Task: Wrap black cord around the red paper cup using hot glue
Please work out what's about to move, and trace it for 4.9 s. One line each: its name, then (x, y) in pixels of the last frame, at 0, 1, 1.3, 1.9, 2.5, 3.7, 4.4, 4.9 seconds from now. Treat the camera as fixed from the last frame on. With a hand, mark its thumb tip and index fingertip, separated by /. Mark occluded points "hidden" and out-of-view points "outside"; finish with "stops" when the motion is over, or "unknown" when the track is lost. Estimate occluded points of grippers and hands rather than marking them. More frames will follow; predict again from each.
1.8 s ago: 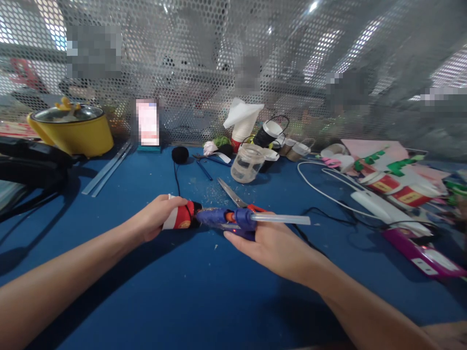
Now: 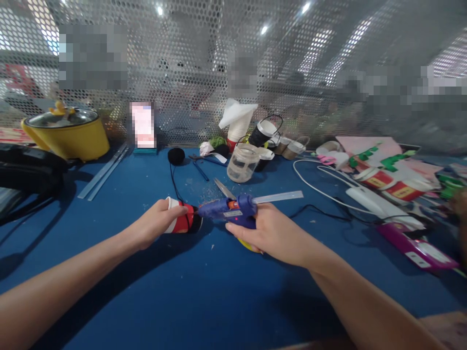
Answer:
red paper cup: (182, 220) (181, 219) (181, 216) (186, 209) (188, 210) (183, 207) (179, 203) (179, 203)
blue hot glue gun: (233, 210) (231, 212) (232, 213) (242, 200) (242, 197) (250, 180) (265, 142) (263, 145)
left hand: (192, 206)/(185, 219) (191, 205)/(189, 216) (190, 204)/(189, 216) (189, 208)/(178, 220) (190, 215)/(177, 224) (186, 199)/(181, 209) (184, 192)/(183, 200) (184, 194)/(183, 202)
right hand: (229, 223)/(246, 237) (230, 227)/(248, 246) (230, 229)/(241, 242) (235, 216)/(246, 232) (236, 214)/(248, 230) (242, 198)/(238, 206) (259, 149)/(259, 159) unknown

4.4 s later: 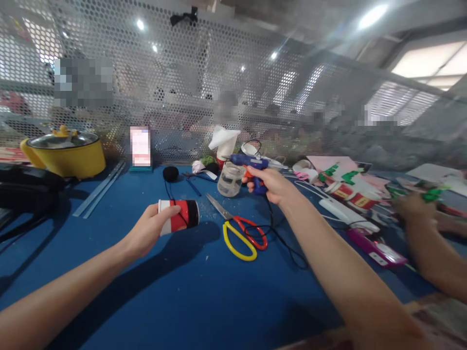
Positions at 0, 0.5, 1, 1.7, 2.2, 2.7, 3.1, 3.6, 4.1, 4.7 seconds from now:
red paper cup: (179, 216) (179, 217) (185, 224) (185, 224) (190, 227) (190, 225) (189, 224) (189, 224) (181, 219) (186, 224)
black cord with yarn ball: (167, 191) (167, 191) (179, 198) (197, 195) (198, 196) (191, 198) (189, 199) (188, 197) (171, 195) (171, 195)
left hand: (183, 206)/(183, 214) (183, 208)/(182, 215) (190, 225)/(184, 234) (189, 219)/(190, 222) (195, 224)/(193, 227) (195, 229)/(191, 232) (194, 232)/(186, 237) (192, 227)/(189, 230) (182, 209)/(188, 211) (190, 214)/(193, 219)

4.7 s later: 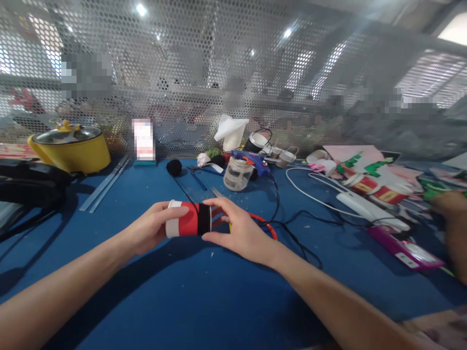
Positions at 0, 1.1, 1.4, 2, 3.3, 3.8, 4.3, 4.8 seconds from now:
blue hot glue gun: (252, 160) (253, 153) (257, 157) (230, 218) (226, 231) (229, 220) (231, 220) (229, 216)
left hand: (192, 210)/(196, 215) (190, 214)/(179, 223) (189, 212)/(178, 224) (189, 213)/(186, 223) (191, 213)/(188, 223) (191, 215)/(186, 225) (192, 218)/(186, 226) (192, 218)/(183, 228)
right hand: (205, 237)/(202, 205) (252, 159)/(253, 163) (249, 179)/(246, 171) (224, 233)/(229, 241) (223, 243)/(221, 242) (225, 234)/(230, 246) (226, 233)/(234, 243) (226, 231)/(233, 241)

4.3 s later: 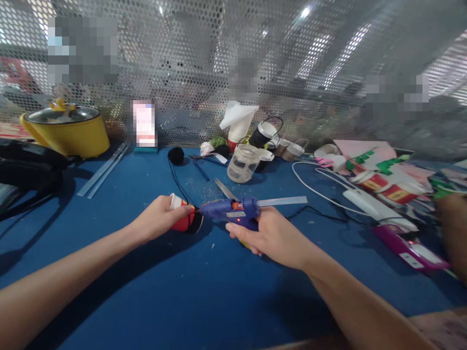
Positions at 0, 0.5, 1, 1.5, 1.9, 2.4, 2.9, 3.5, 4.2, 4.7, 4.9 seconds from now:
red paper cup: (185, 217) (186, 217) (184, 217) (185, 217) (182, 206) (180, 207) (182, 208) (187, 216) stops
blue hot glue gun: (234, 212) (233, 207) (233, 216) (235, 212) (257, 168) (254, 151) (257, 152) (266, 151) stops
black cord with yarn ball: (174, 179) (174, 179) (174, 179) (174, 179) (174, 179) (174, 179) (174, 179) (180, 181) (184, 188) (197, 186) (205, 183)
left hand: (193, 208)/(186, 216) (193, 208)/(183, 218) (192, 207)/(184, 218) (193, 206)/(182, 217) (187, 195)/(178, 208) (186, 195)/(179, 208) (188, 198)/(179, 211) (193, 206)/(179, 219) (198, 219)/(184, 232) (199, 213)/(189, 224) (197, 203)/(192, 213)
right hand: (228, 225)/(236, 236) (228, 223)/(235, 234) (229, 230)/(235, 238) (232, 226)/(240, 237) (248, 177)/(249, 184) (249, 153)/(250, 157) (258, 143)/(259, 160) (186, 189)/(190, 205) (185, 199)/(187, 207) (196, 192)/(197, 193) (203, 186)/(206, 186)

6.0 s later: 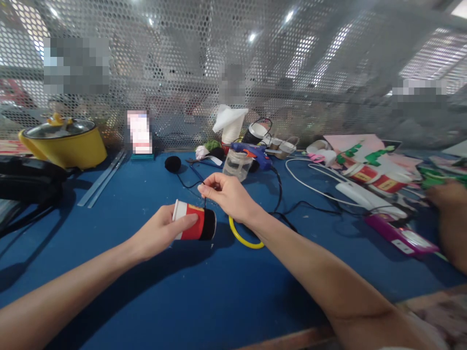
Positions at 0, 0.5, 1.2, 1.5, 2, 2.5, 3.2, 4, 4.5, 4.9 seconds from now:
red paper cup: (194, 223) (194, 221) (193, 219) (184, 207) (184, 218) stops
blue hot glue gun: (254, 154) (254, 154) (254, 154) (254, 154) (254, 154) (254, 154) (252, 154) (237, 197) (225, 210) (226, 211)
black cord with yarn ball: (200, 186) (196, 190) (193, 192) (178, 186) stops
left hand: (199, 215)/(195, 225) (199, 218)/(196, 226) (197, 215)/(196, 221) (188, 199)/(192, 202) (192, 201)/(191, 213) (191, 206)/(186, 216) (183, 208)/(174, 220) (184, 207)/(177, 217) stops
right hand: (199, 186)/(203, 190) (196, 191)/(201, 195) (196, 190)/(201, 198) (202, 182)/(198, 196) (196, 237)/(195, 206) (195, 239)/(196, 207) (253, 148)/(252, 162) (229, 214)/(230, 220) (220, 223)/(227, 228) (221, 226)/(230, 235)

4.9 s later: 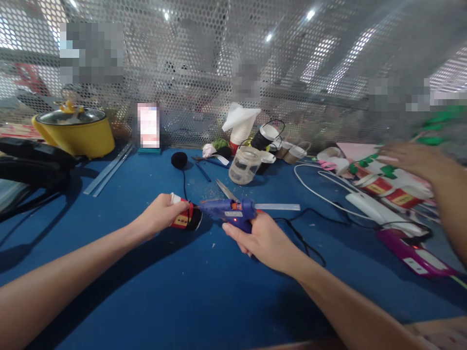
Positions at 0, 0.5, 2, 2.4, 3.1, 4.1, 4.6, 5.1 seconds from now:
blue hot glue gun: (233, 211) (232, 217) (225, 232) (224, 233) (227, 229) (233, 211) (229, 208) (231, 212)
right hand: (226, 226)/(235, 235) (226, 229)/(225, 231) (223, 240)/(225, 240) (224, 240)/(224, 240) (226, 238)/(223, 234) (229, 222)/(226, 225) (226, 221)/(230, 229) (226, 223)/(237, 236)

